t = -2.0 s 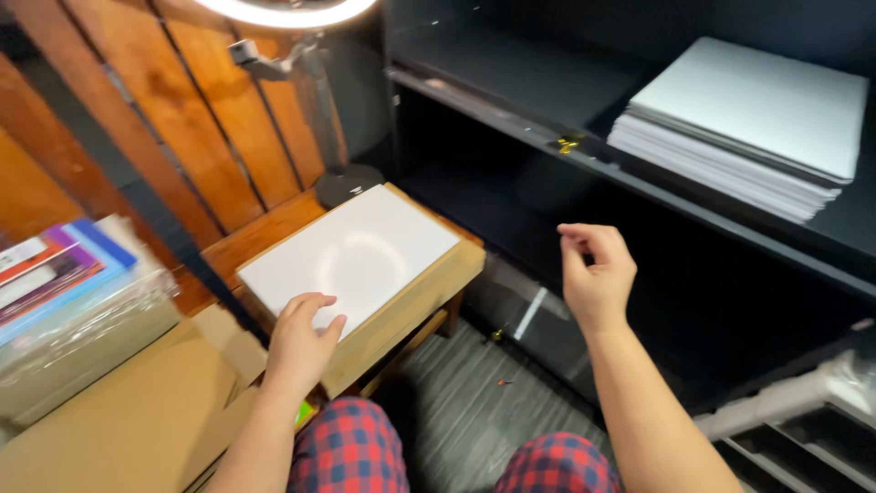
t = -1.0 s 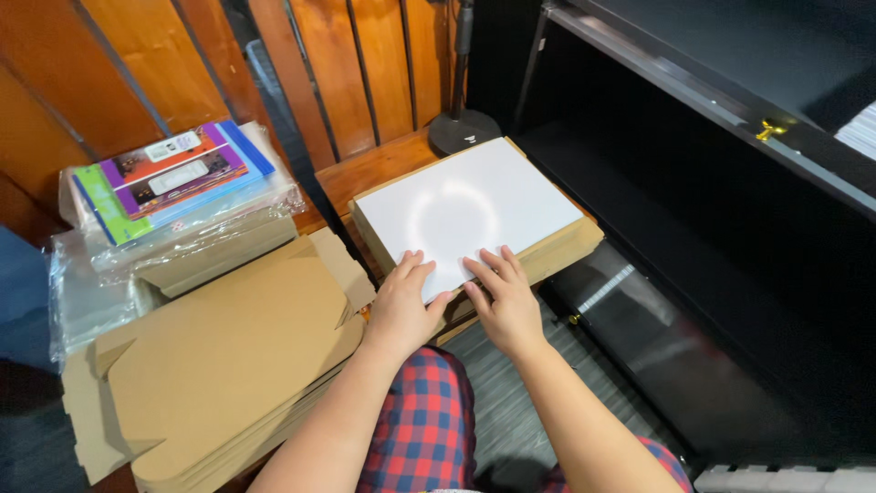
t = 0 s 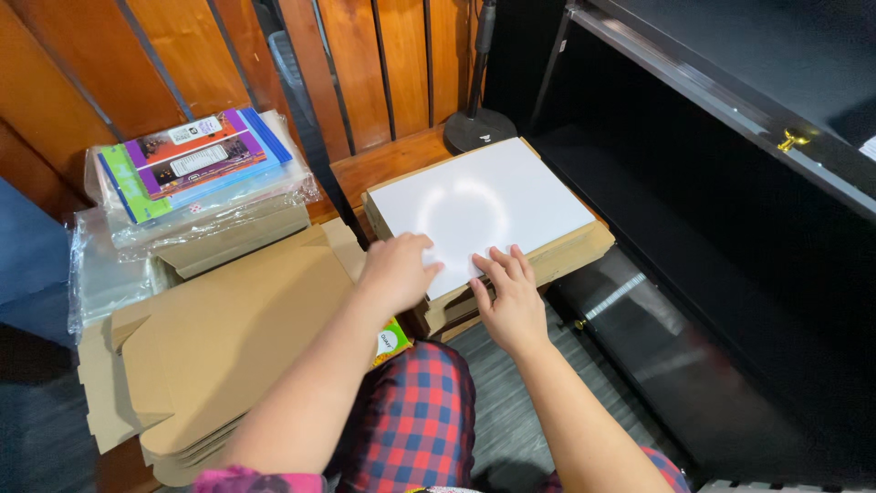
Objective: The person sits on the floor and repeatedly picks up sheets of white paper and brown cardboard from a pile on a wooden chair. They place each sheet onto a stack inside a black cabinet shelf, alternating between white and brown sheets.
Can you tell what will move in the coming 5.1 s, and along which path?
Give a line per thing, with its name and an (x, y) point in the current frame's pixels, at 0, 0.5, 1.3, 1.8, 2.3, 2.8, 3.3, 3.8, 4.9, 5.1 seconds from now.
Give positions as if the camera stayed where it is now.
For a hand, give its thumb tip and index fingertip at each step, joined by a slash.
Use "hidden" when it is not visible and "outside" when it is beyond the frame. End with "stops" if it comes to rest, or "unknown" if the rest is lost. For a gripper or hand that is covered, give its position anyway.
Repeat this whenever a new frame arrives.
glossy white paper sheet: (480, 212) (482, 212) (486, 211) (479, 211) (473, 221) (475, 214) (478, 215) (479, 214) (566, 138) (672, 93)
left hand: (439, 266)/(432, 246) (367, 201)/(375, 191) (382, 183)/(381, 181) (386, 192)/(378, 184) (388, 237)/(374, 232) (411, 265)/(396, 243) (422, 273)/(398, 245) (421, 273)/(394, 246) (479, 201)/(465, 156) (557, 162)/(545, 115)
right hand: (473, 282)/(475, 262) (471, 280)/(475, 260) (471, 280)/(475, 259) (484, 277)/(513, 264) (511, 273)/(540, 245) (533, 257)/(547, 247) (533, 262)/(544, 259) (532, 272)/(536, 272) (632, 223)/(644, 198) (739, 202)/(769, 165)

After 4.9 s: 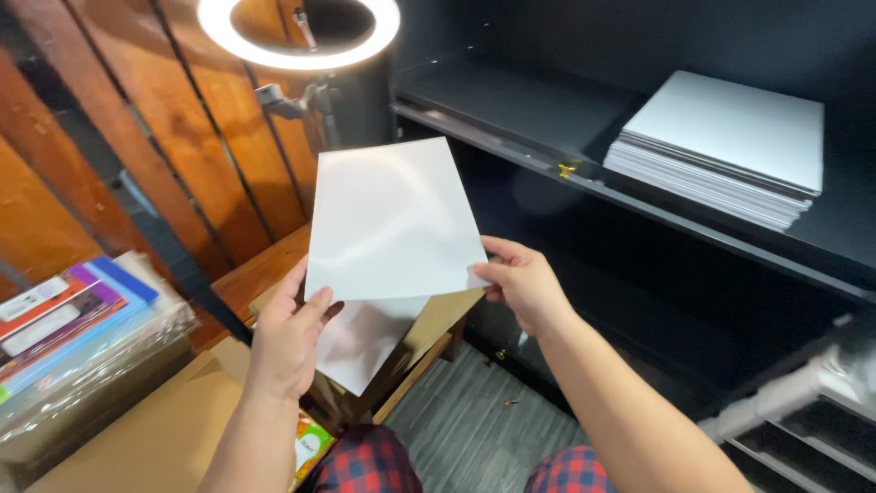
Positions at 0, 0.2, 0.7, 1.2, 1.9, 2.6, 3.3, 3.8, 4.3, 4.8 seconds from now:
glossy white paper sheet: (391, 218) (438, 171) (602, 108) (686, 103) (687, 119) (690, 121) (692, 121) (694, 121) (694, 123) (676, 119)
left hand: (335, 289)/(314, 254) (385, 240)/(367, 205) (543, 147)/(523, 133) (628, 111)/(617, 103) (632, 121)/(622, 118) (640, 123)/(626, 120) (635, 125)/(619, 122) (632, 125)/(619, 118) (632, 132)/(631, 122) (589, 195)/(594, 174)
right hand: (472, 266)/(477, 243) (529, 231)/(540, 199) (719, 179)/(733, 145) (791, 165)/(813, 137) (784, 166)/(799, 149) (785, 167)/(799, 151) (783, 179)/(819, 156) (790, 180)/(799, 168) (805, 188)/(803, 177) (782, 203)/(795, 186)

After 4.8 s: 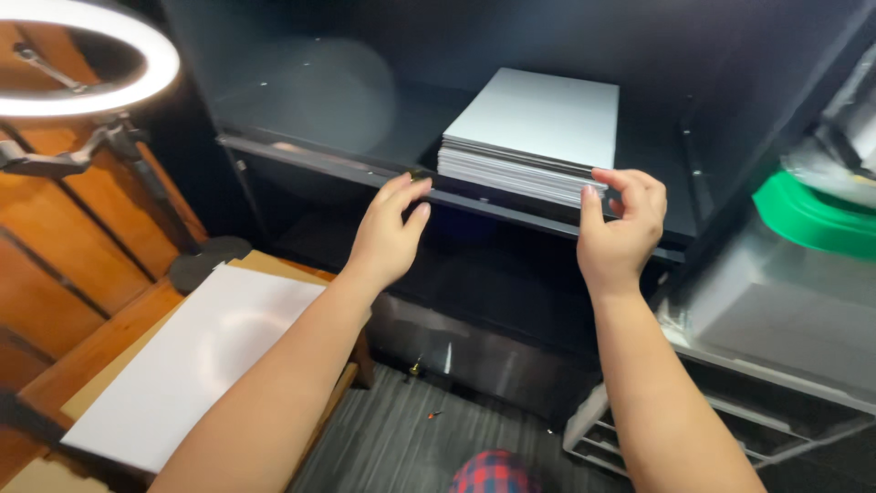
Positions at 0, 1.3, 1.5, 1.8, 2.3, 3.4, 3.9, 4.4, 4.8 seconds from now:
left hand: (424, 205)/(428, 182) (245, 436)/(216, 411) (252, 435)/(216, 411) (248, 437)/(215, 411) (245, 434)/(216, 412) (232, 430)/(212, 411) (216, 430)/(206, 406) (86, 429)/(44, 447) (106, 440)/(55, 434)
right hand: (590, 189)/(595, 172) (264, 399)/(253, 387) (262, 400)/(244, 386) (272, 392)/(248, 385) (271, 394)/(247, 387) (277, 409)/(274, 401) (228, 410)/(246, 401) (215, 420)/(246, 373) (263, 400)/(273, 366)

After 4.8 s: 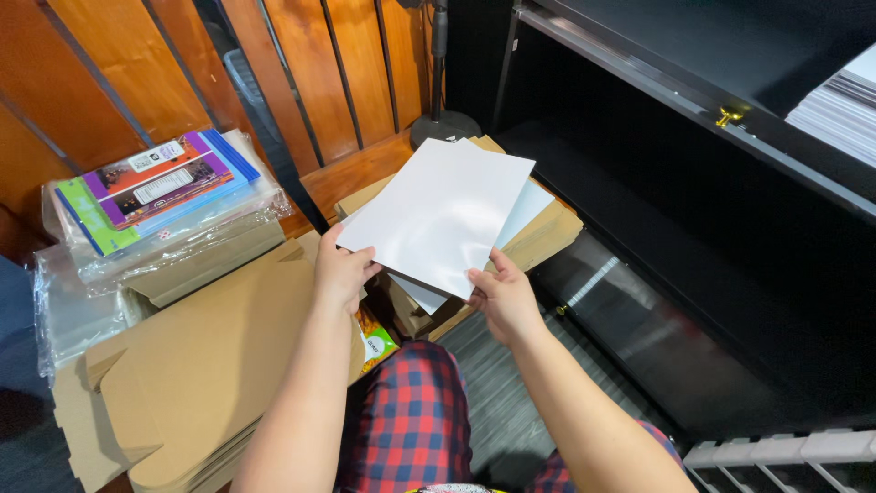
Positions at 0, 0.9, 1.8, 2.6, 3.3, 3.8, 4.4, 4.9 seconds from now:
glossy white paper sheet: (438, 215) (443, 210) (444, 211) (454, 187) (687, 49) outside outside outside
left hand: (371, 249)/(336, 227) (393, 272)/(366, 260) (397, 274)/(368, 255) (390, 241)/(376, 222) (578, 115)/(567, 82) (863, 36)/(850, 13) outside outside
right hand: (473, 274)/(484, 250) (506, 255)/(509, 254) (506, 266)/(508, 258) (523, 236)/(531, 217) (815, 149)/(837, 116) outside outside outside

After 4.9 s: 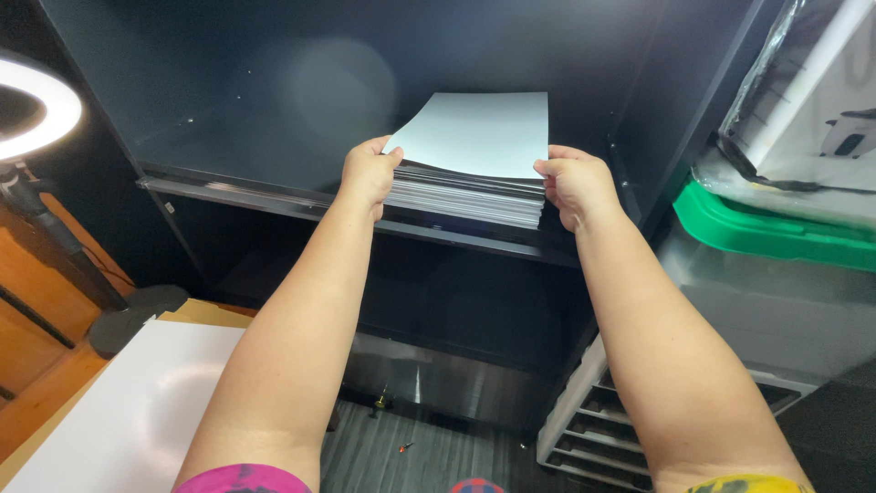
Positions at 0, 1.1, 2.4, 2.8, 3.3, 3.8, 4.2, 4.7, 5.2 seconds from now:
glossy white paper sheet: (478, 133) (475, 138) (272, 220) stops
glossy white paper sheet: (134, 408) (134, 408) (134, 408) (134, 408) (134, 408) (134, 408) (134, 408) (134, 408) (130, 435)
left hand: (405, 149)/(398, 140) (400, 159)/(387, 147) (322, 308)/(315, 283) outside/(113, 487) outside outside outside outside outside
right hand: (535, 169)/(542, 153) (527, 183)/(549, 161) (545, 219)/(553, 193) (421, 318)/(417, 309) (258, 423)/(246, 413) outside/(151, 492) outside/(153, 490) outside/(154, 492) outside/(156, 485)

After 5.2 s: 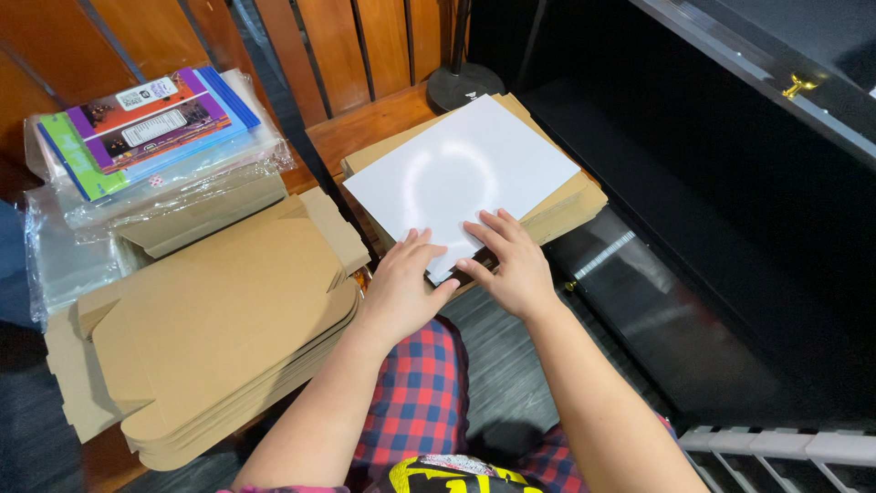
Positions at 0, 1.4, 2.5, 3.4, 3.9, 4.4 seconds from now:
glossy white paper sheet: (463, 179) (465, 176) (453, 175) (457, 175) (459, 170) (504, 118)
left hand: (454, 284)/(442, 251) (423, 220)/(403, 204) (391, 229)/(360, 209) (396, 239)/(369, 218) (399, 218)/(382, 207) (434, 186)/(415, 136)
right hand: (458, 265)/(467, 227) (459, 243)/(482, 221) (508, 231)/(513, 210) (513, 242)/(514, 241) (515, 235)/(524, 220) (572, 200)/(587, 175)

